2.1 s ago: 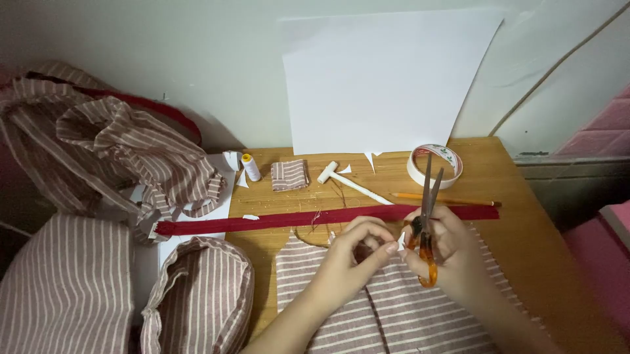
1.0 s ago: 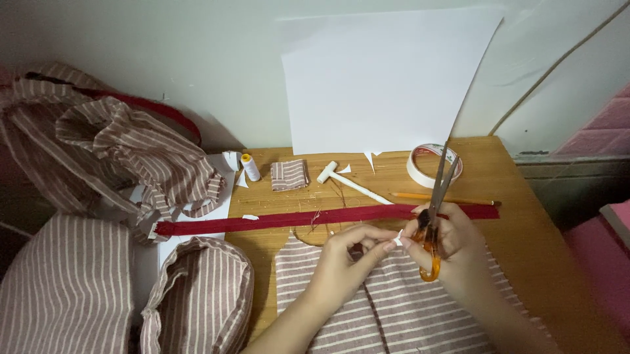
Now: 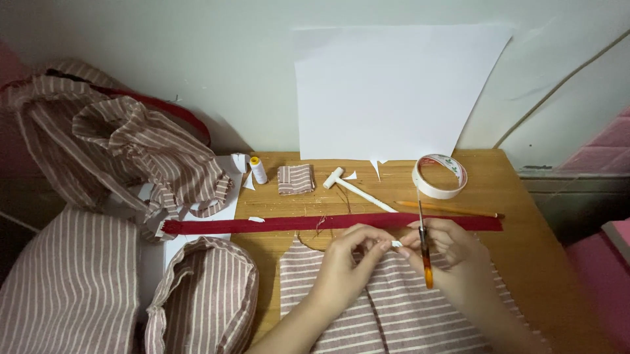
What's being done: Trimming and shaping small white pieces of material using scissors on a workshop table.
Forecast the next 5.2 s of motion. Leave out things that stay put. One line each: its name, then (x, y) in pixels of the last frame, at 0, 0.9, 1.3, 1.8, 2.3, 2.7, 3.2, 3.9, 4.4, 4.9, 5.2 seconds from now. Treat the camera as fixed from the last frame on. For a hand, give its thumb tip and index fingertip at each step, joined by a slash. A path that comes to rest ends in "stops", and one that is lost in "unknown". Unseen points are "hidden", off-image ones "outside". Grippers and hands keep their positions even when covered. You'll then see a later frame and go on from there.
left hand: (384, 250)/(391, 242) (391, 252)/(386, 226) (392, 253)/(387, 228) (386, 241)/(375, 229) (389, 245)/(386, 224) (390, 246)/(390, 229) (388, 245)/(391, 226) (383, 244)/(388, 234) (390, 248)/(392, 238) (388, 249)/(391, 238) (389, 248)/(388, 233)
right hand: (397, 257)/(411, 231) (402, 255)/(412, 233) (401, 262)/(410, 245) (402, 253)/(416, 226) (406, 252)/(423, 228) (402, 256)/(415, 231) (401, 254)/(417, 225) (395, 255)/(411, 231) stops

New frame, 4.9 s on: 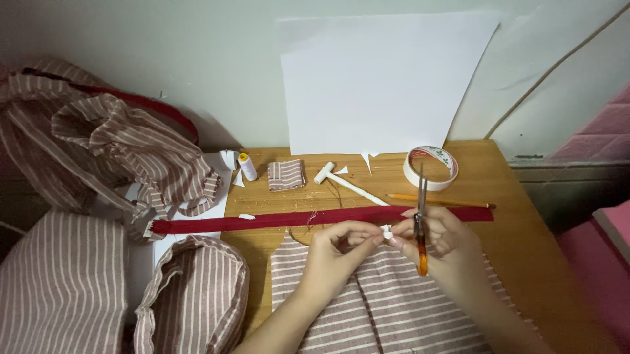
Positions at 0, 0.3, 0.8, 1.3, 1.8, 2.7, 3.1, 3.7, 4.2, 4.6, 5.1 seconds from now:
orange-handled scissors: (420, 221) (418, 227) (417, 225) (419, 222) (413, 214) (383, 201) (386, 202) (403, 191) (398, 192) (399, 194) (427, 214)
small folded white paper piece: (387, 232) (384, 235) (385, 238) (386, 234) (365, 216) (331, 193) (335, 196) (343, 222) (340, 222) (350, 212) (374, 230)
left hand: (380, 243)/(382, 231) (381, 242)/(379, 226) (381, 241)/(377, 230) (384, 244)/(384, 228) (362, 222)/(363, 215) (328, 204)/(326, 188) (330, 207)/(332, 198) (339, 215)/(345, 205) (337, 225)/(336, 216) (343, 219)/(346, 212) (371, 241)/(375, 233)
right hand: (390, 248)/(405, 220) (390, 247)/(404, 222) (389, 248)/(402, 224) (391, 247)/(400, 223) (386, 245)/(386, 216) (402, 233)/(397, 191) (400, 237)/(396, 194) (407, 228)/(412, 189) (402, 230)/(407, 189) (401, 235)/(408, 184) (389, 235)/(402, 226)

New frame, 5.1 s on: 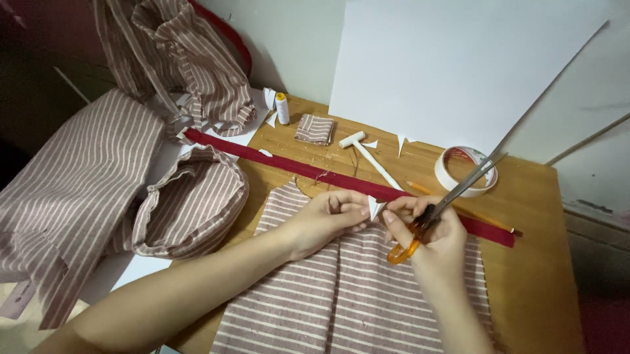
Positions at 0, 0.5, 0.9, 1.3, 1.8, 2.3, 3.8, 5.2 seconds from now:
orange-handled scissors: (436, 211) (430, 212) (449, 212) (480, 212) (461, 206) (437, 211) (443, 211) (445, 210)
small folded white paper piece: (375, 207) (379, 209) (387, 225) (390, 228) (371, 202) (382, 212) (395, 210) (393, 216)
left hand: (368, 217)/(376, 212) (372, 220)/(382, 207) (373, 219)/(376, 205) (394, 245)/(392, 223) (382, 212)/(389, 201) (381, 219)/(390, 196) (384, 216)/(391, 197) (388, 220)/(395, 210)
right hand: (388, 218)/(405, 214) (388, 225)/(404, 219) (405, 208)/(432, 215) (439, 200)/(462, 201) (416, 209)/(431, 203) (393, 226)/(407, 217) (398, 222)/(417, 218) (399, 220)/(417, 217)

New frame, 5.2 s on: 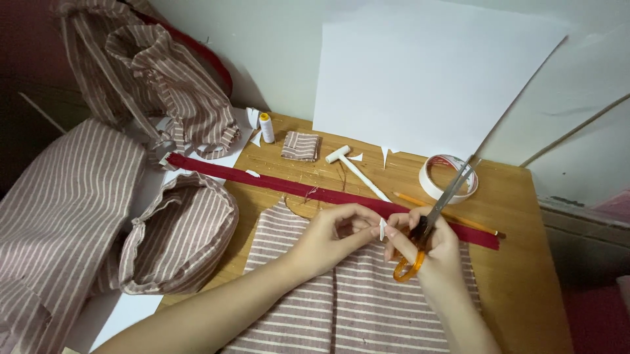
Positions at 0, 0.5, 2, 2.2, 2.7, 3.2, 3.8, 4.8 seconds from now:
orange-handled scissors: (431, 219) (410, 219) (387, 234) (384, 237) (387, 239) (392, 238) stops
small folded white paper piece: (382, 229) (367, 201) (357, 184) (360, 188) (365, 194) (371, 203) (370, 204) (376, 212)
left hand: (378, 235)/(384, 224) (362, 209)/(365, 204) (352, 199)/(352, 185) (355, 203)/(355, 189) (357, 212)/(358, 200) (366, 222)/(369, 204) (364, 218)/(368, 200) (367, 225)/(372, 215)
right hand: (388, 232)/(405, 228) (385, 237)/(396, 206) (368, 252)/(374, 254) (369, 253)/(372, 253) (379, 249)/(371, 255) (380, 247)/(377, 254) (373, 249)/(373, 251) (374, 247)/(373, 248)

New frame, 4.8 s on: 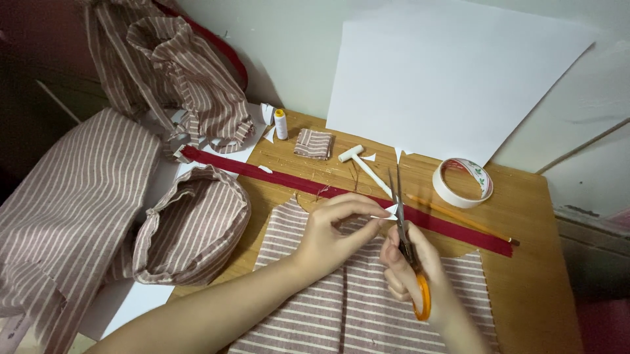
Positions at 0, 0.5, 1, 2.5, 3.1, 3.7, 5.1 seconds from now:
orange-handled scissors: (406, 241) (404, 240) (405, 238) (404, 239) (405, 239) (405, 238) (455, 229)
small folded white paper piece: (391, 212) (390, 212) (389, 210) (389, 208) (388, 207) (389, 208) (403, 226)
left hand: (381, 225)/(386, 216) (383, 222)/(386, 215) (380, 222)/(385, 213) (377, 216)/(384, 208) (375, 215)/(383, 206) (377, 220)/(383, 211) (387, 237)/(400, 230)
right hand: (387, 248)/(384, 248) (385, 249)/(383, 251) (386, 247)/(386, 248) (386, 250)/(385, 250) (392, 248)/(387, 251) (388, 248)/(388, 252) (414, 227)/(435, 230)

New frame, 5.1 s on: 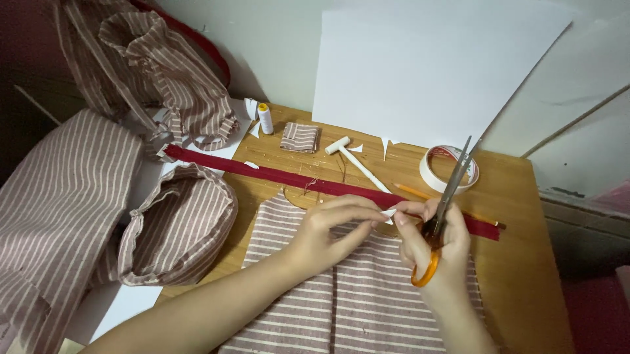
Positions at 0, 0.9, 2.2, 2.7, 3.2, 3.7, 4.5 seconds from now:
orange-handled scissors: (440, 215) (441, 215) (437, 215) (426, 215) stops
small folded white paper piece: (389, 215) (389, 218) (388, 219) (379, 216) (381, 224) stops
left hand: (374, 227)/(386, 219) (376, 228)/(387, 221) (374, 230)/(385, 222) (372, 221)/(380, 199) (380, 224)/(385, 200) (377, 225)/(382, 216) (377, 225)/(382, 223)
right hand: (400, 215)/(421, 217) (396, 220)/(423, 219) (395, 221)/(418, 219) (388, 227)/(410, 223) (385, 223)/(414, 216) (388, 221)/(410, 219) (386, 226)/(408, 223)

